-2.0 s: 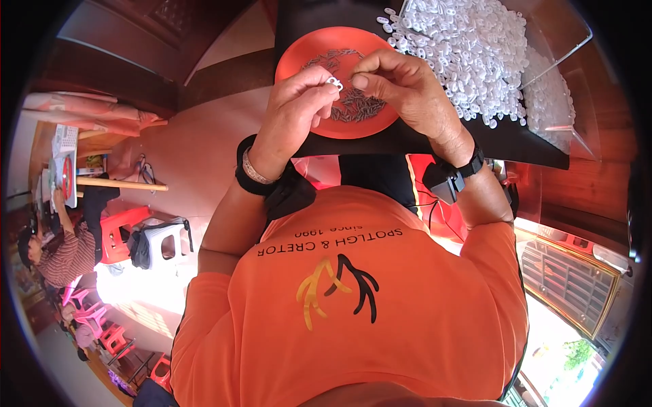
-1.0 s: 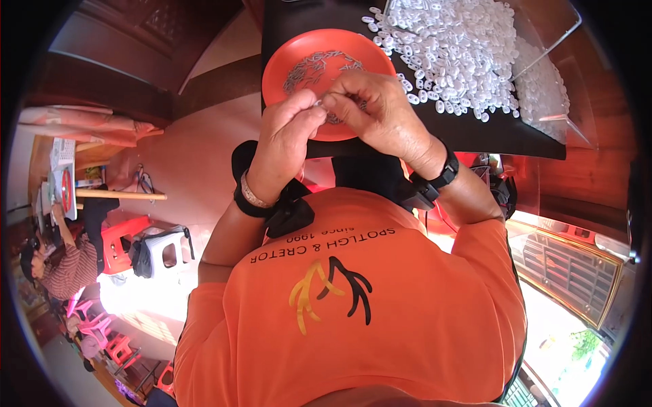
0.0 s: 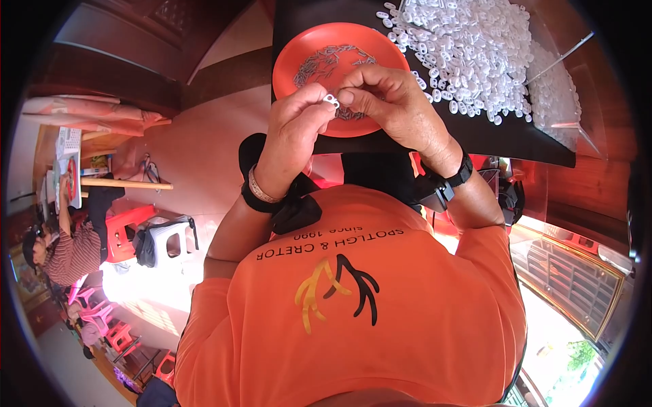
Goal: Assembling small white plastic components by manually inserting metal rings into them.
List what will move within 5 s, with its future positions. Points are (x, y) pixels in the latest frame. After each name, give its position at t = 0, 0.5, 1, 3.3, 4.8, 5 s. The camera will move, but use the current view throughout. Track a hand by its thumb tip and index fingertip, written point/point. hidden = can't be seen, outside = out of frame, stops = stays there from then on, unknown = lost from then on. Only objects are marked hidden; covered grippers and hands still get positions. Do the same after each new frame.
small white plastic double-ring insert: (331, 101) (335, 109) (336, 105) (322, 119) (323, 98) (310, 101)
small metal pin: hidden hidden (346, 101) (328, 112) (331, 90) (316, 91)
white oval plastic shell: hidden hidden hidden hidden (357, 87) (333, 101)
left hand: (328, 103)/(323, 122) (336, 115)/(327, 131) (334, 107)/(328, 127) (317, 121)/(319, 137) (316, 99)/(330, 113) (304, 102)/(318, 115)
right hand: (345, 99)/(341, 101) (348, 109)/(349, 107) (353, 95)/(351, 93) (428, 50)/(425, 44) (363, 96)/(358, 81) (345, 107)/(337, 94)

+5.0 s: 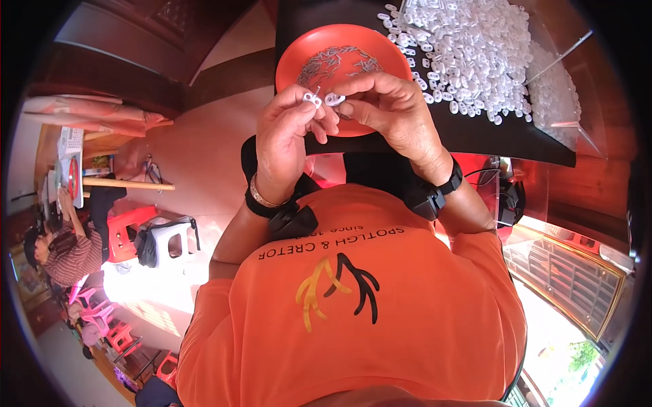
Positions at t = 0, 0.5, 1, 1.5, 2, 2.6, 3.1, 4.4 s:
white oval plastic shell: (334, 100) (336, 96) (327, 87) (325, 92) (324, 97) (333, 105) (331, 110) (340, 111)
left hand: (306, 101)/(320, 114) (311, 102)/(323, 112) (317, 105)/(325, 116) (320, 108)/(322, 122) (315, 108)/(329, 114) (320, 103)/(335, 119) (316, 100)/(334, 112) (324, 103)/(336, 122)
right hand: (346, 106)/(338, 93) (346, 100)/(338, 89) (343, 85)/(332, 77) unknown

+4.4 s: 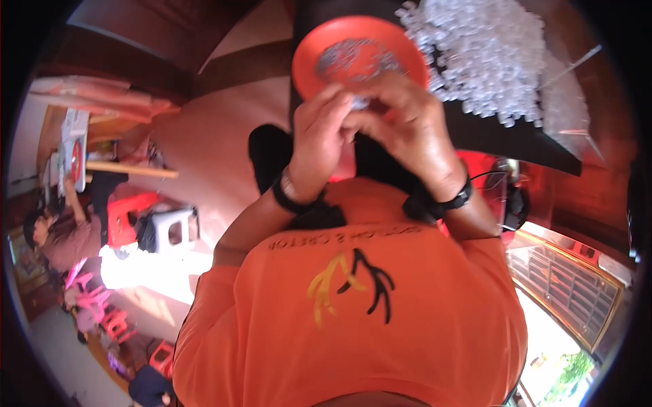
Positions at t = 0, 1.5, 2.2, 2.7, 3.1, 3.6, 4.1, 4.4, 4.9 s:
white oval plastic shell: (359, 103) (345, 112) (348, 118) (353, 118) (358, 117) (361, 118) hidden hidden hidden
left hand: (343, 93)/(354, 113) (329, 100)/(341, 117) (336, 105)/(341, 128) (332, 105)/(340, 127) (349, 103)/(350, 121) (347, 106)/(350, 121) (340, 103)/(345, 117) (341, 106)/(344, 121) (347, 110)/(349, 124)
right hand: (352, 117)/(361, 95) (339, 129)/(346, 103) (342, 132)/(354, 116) (344, 131)/(351, 120) (352, 131)/(353, 109) (361, 130)/(361, 107) unknown

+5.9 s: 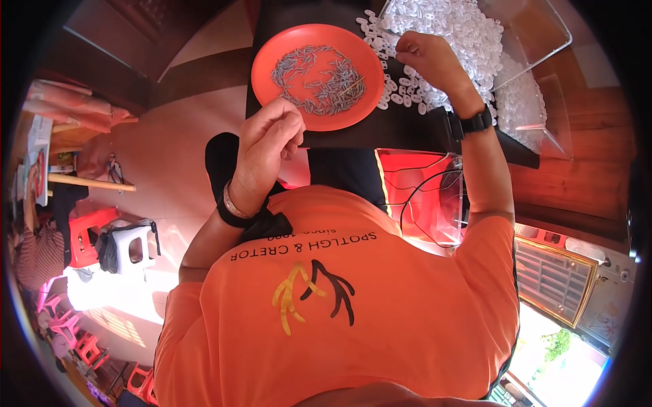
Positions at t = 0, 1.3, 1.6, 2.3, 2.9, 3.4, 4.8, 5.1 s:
small white plastic double-ring insert: hidden (284, 112) (283, 107) (307, 90) (312, 96) (312, 99) (309, 100) (305, 103)
left hand: (296, 116)/(299, 132) (281, 114)/(288, 122) (278, 105)/(286, 119) (303, 88)/(313, 103) (313, 100)/(315, 114) (313, 102)/(312, 118) (308, 103)/(305, 121) (308, 104)/(311, 117)
right hand: (401, 55)/(401, 50) (327, 67)/(328, 62) (333, 66)/(333, 57) (321, 89)/(320, 90) (328, 79)/(323, 84) (325, 87)/(321, 92) (316, 97)/(320, 95) (314, 96)/(319, 97)

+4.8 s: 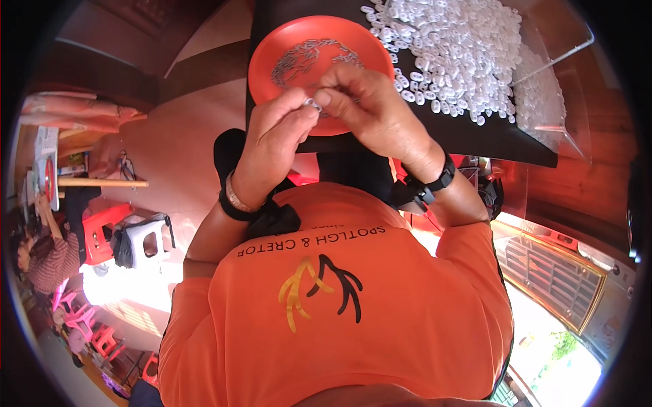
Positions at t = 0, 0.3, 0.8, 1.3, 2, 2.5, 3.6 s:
white oval plastic shell: hidden hidden hidden (411, 57) (325, 100) (318, 102) (319, 111)
left hand: (311, 107)/(309, 125) (311, 108)/(316, 121) (295, 105)/(299, 127) (302, 108)/(305, 127) (307, 114)/(307, 132) (309, 113)/(308, 132) (308, 102)/(323, 114)
right hand: (319, 99)/(324, 97) (317, 100)/(323, 99) (426, 76)/(422, 67) (418, 65)/(419, 55) (337, 97)/(330, 89) (331, 102)/(324, 93) (320, 128)/(317, 97)

